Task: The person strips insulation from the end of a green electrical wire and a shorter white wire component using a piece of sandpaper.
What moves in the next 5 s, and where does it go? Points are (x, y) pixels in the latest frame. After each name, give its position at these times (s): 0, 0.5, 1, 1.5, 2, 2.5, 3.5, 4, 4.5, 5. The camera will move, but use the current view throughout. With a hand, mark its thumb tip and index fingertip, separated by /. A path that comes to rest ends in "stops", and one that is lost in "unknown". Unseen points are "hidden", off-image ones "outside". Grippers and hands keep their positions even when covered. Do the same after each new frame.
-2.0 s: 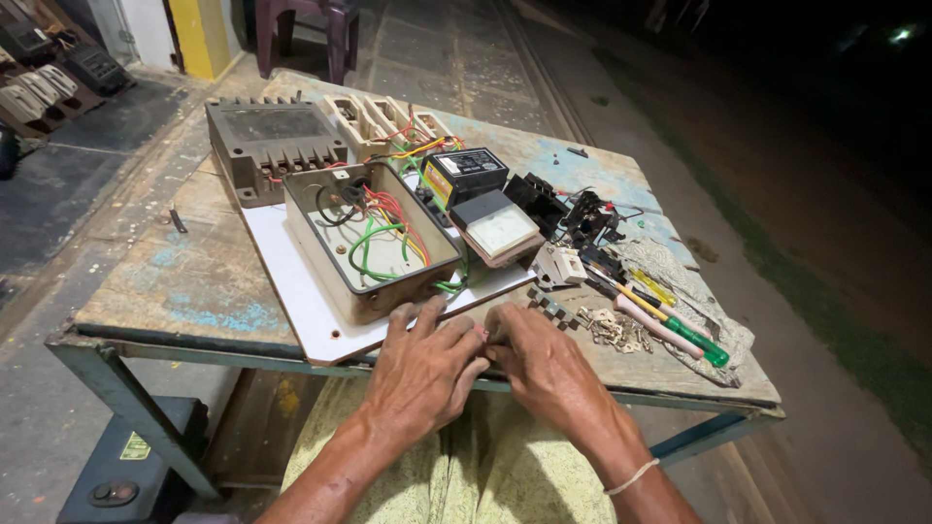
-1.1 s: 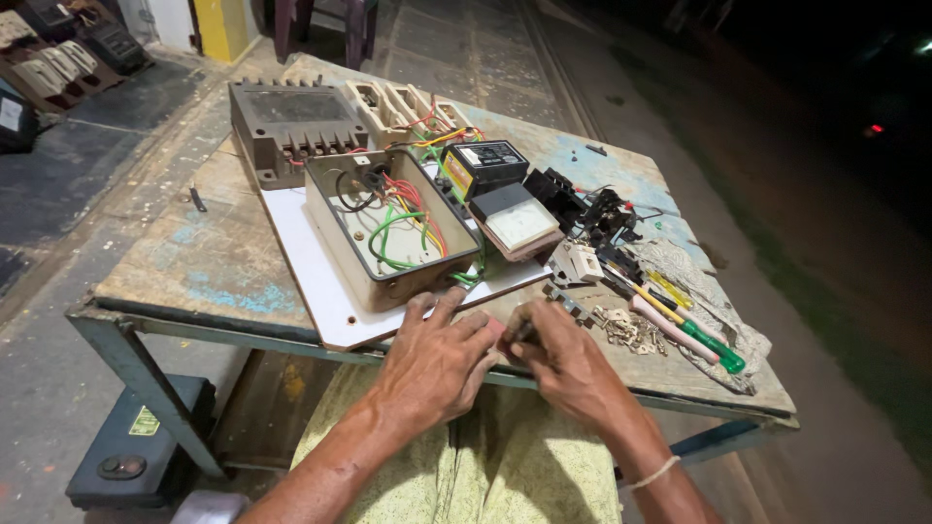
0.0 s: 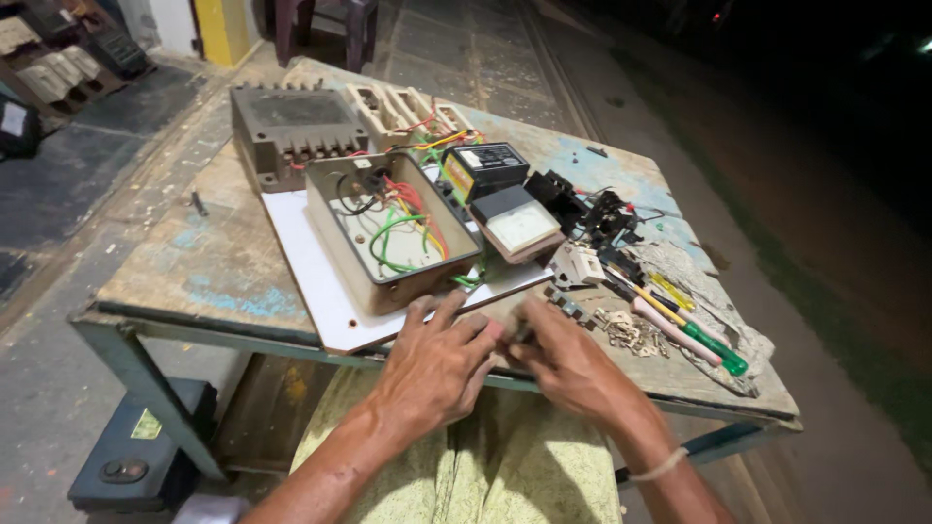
small grey metal block: (518, 330) (513, 329) (496, 319) (497, 320) (513, 332) (526, 337) (503, 322) (490, 314) (489, 317) (495, 327)
left hand: (491, 360)/(497, 329) (484, 362)/(488, 329) (485, 365)/(481, 348) (490, 371)/(487, 345) (497, 367)/(495, 333) (490, 367)/(486, 347) (491, 364)/(486, 338) (485, 365)/(482, 338) (482, 366)/(479, 344) (483, 366)/(480, 333)
right hand: (519, 351)/(517, 332) (517, 352)/(512, 329) (503, 343)/(502, 330) (504, 342)/(507, 326) (517, 355)/(512, 331) (518, 356)/(517, 341) (505, 344)/(506, 331) (493, 332)/(497, 315) (491, 336)/(494, 318) (495, 349)/(497, 327)

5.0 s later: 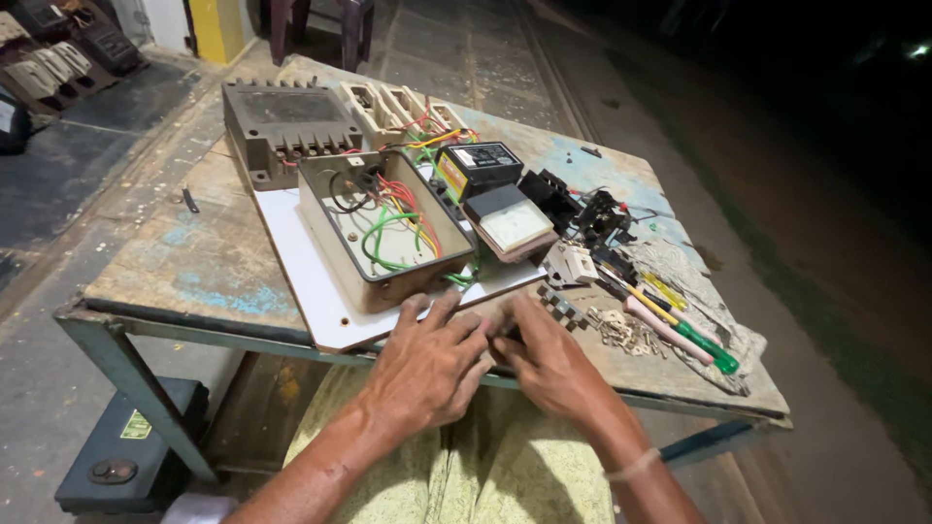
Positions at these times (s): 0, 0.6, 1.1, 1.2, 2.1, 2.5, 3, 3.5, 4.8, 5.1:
small grey metal block: (501, 323) (507, 325) (500, 319) (500, 321) (509, 324) (503, 317) (508, 320) (518, 327) (505, 339) (508, 341)
left hand: (488, 362)/(485, 329) (487, 368)/(487, 332) (489, 367)/(490, 339) (490, 368)/(489, 337) (494, 366)/(489, 343) (493, 369)/(495, 341) (496, 366)/(492, 339) (498, 363)/(497, 328) (506, 358)/(494, 326) (504, 357)/(497, 316)
right hand: (500, 345)/(502, 323) (504, 346)/(506, 327) (501, 338)/(502, 312) (501, 343)/(503, 320) (509, 342)/(508, 325) (506, 335)/(504, 304) (507, 340)/(507, 306) (515, 348)/(516, 335) (522, 331)/(512, 313) (515, 356)/(505, 336)

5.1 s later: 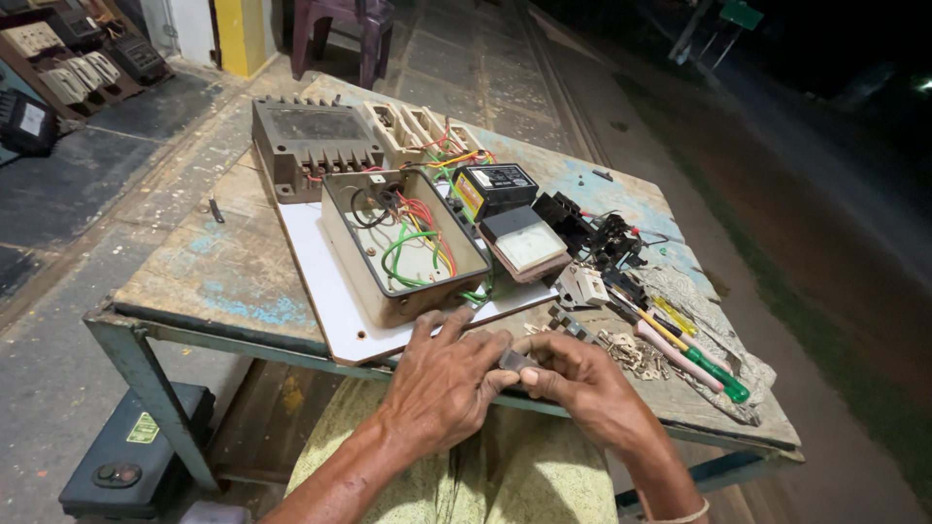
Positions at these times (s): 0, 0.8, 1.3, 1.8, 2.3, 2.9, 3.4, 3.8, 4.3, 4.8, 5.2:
small grey metal block: (515, 361) (533, 347) (540, 352) (529, 339) (521, 326) (526, 337) (524, 346) (523, 342) (525, 350) stops
reddish sandpaper piece: hidden (508, 353) (513, 360) (516, 371) hidden hidden (509, 343) stops
left hand: (512, 377)/(506, 336) (510, 384)/(496, 351) (506, 384)/(502, 351) (504, 385)/(506, 348) (506, 385)/(497, 359) (510, 383)/(503, 353) stops
right hand: (522, 376)/(513, 356) (532, 366)/(540, 335) (532, 370)/(550, 311) (530, 356)/(523, 339) (522, 345)/(519, 323) (529, 362)/(522, 344) (531, 368)/(522, 349) (531, 363)/(517, 344) (537, 371)/(527, 344) (537, 367)/(522, 346) (542, 374)/(530, 349)

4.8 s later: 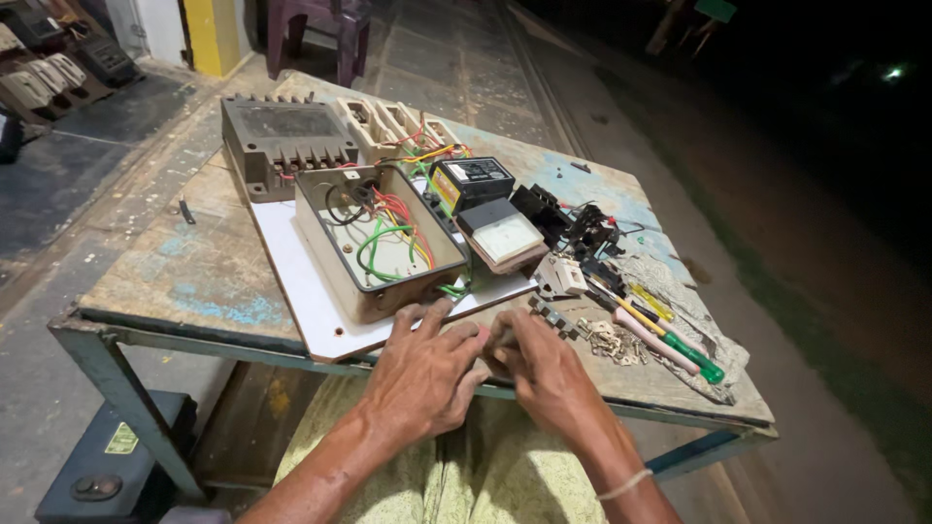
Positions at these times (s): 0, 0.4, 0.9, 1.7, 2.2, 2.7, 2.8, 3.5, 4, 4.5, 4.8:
left hand: (486, 374)/(481, 330) (481, 376)/(478, 337) (484, 375)/(481, 333) (485, 374)/(477, 346) (485, 372)/(480, 333) (485, 371)/(479, 328) (481, 377)/(472, 351) (479, 374)/(470, 349) (486, 373)/(476, 342) (485, 373)/(483, 334) (486, 374)/(481, 334)
right hand: (512, 355)/(496, 335) (516, 361)/(504, 338) (510, 355)/(500, 332) (519, 361)/(507, 338) (519, 360)/(506, 334) (504, 349)/(502, 328) (496, 340)/(494, 316) (516, 360)/(508, 340) (520, 360)/(503, 337) (509, 358)/(501, 327) (504, 353)/(500, 328)

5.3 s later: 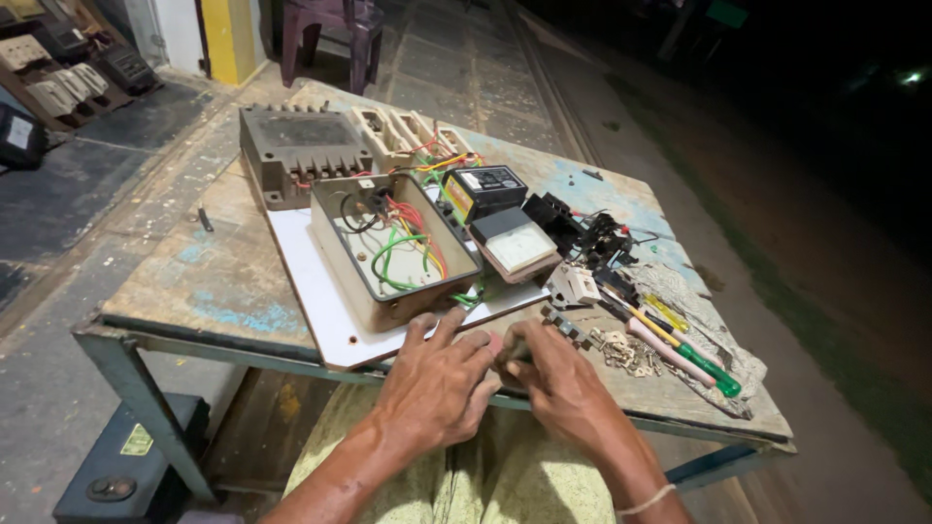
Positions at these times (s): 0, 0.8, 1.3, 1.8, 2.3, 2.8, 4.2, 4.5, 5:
small grey metal block: (513, 349) (502, 329) (503, 339) (517, 346) (512, 334) (489, 316) (485, 359) (482, 351) (482, 348)
reddish sandpaper piece: hidden (501, 364) (506, 366) (512, 368) (512, 368) (493, 356) (511, 336) (511, 333) (508, 328)
left hand: (493, 386)/(488, 348) (492, 386)/(481, 359) (494, 383)/(485, 345) (504, 377)/(492, 339) (501, 346)/(493, 328) (495, 321)/(499, 310) (487, 358)/(509, 324) stops
right hand: (520, 369)/(510, 348) (509, 347)/(502, 323) (512, 361)/(504, 339) (525, 352)/(523, 337) (519, 359)/(525, 325) (496, 365)/(506, 331) (506, 336)/(512, 338) (505, 334)/(512, 342) (503, 326)/(511, 342)

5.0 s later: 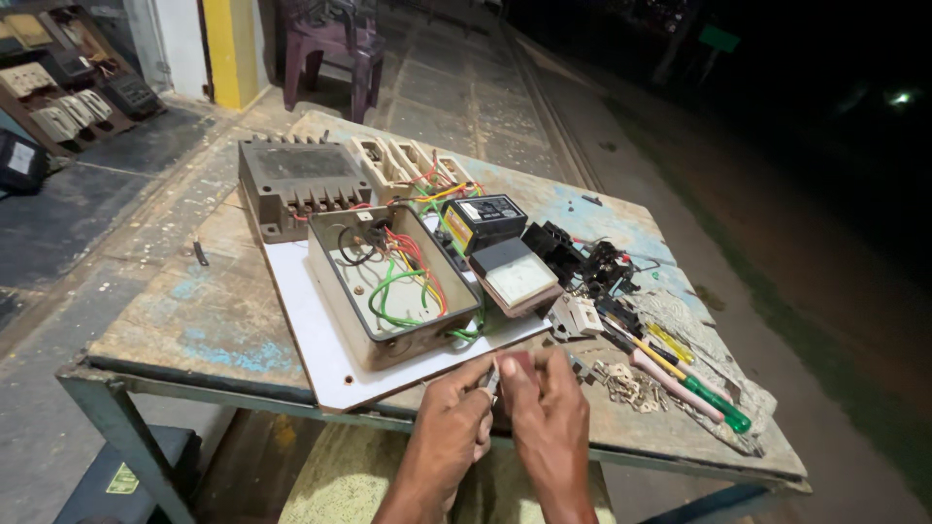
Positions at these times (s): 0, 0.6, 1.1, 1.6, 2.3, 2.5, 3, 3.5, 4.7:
reddish sandpaper piece: (517, 365) (514, 367) (520, 362) (527, 372) (504, 377) (523, 373) (521, 371) (520, 385) (521, 367)
left hand: (491, 391)/(510, 355) (491, 388)/(509, 357) (498, 392)/(516, 378) (492, 391)/(510, 380) (490, 383)/(505, 382) (493, 387)/(501, 379) (491, 389)/(494, 352) (492, 387)/(490, 367) (491, 387)/(489, 369)
right hand: (511, 361)/(519, 377) (509, 363)/(506, 374) (512, 362)/(515, 364) (519, 368)/(515, 372) (498, 372)/(501, 371) (504, 366)/(507, 366) (506, 369)/(515, 372) (504, 375)/(509, 377) (510, 361)/(515, 362)

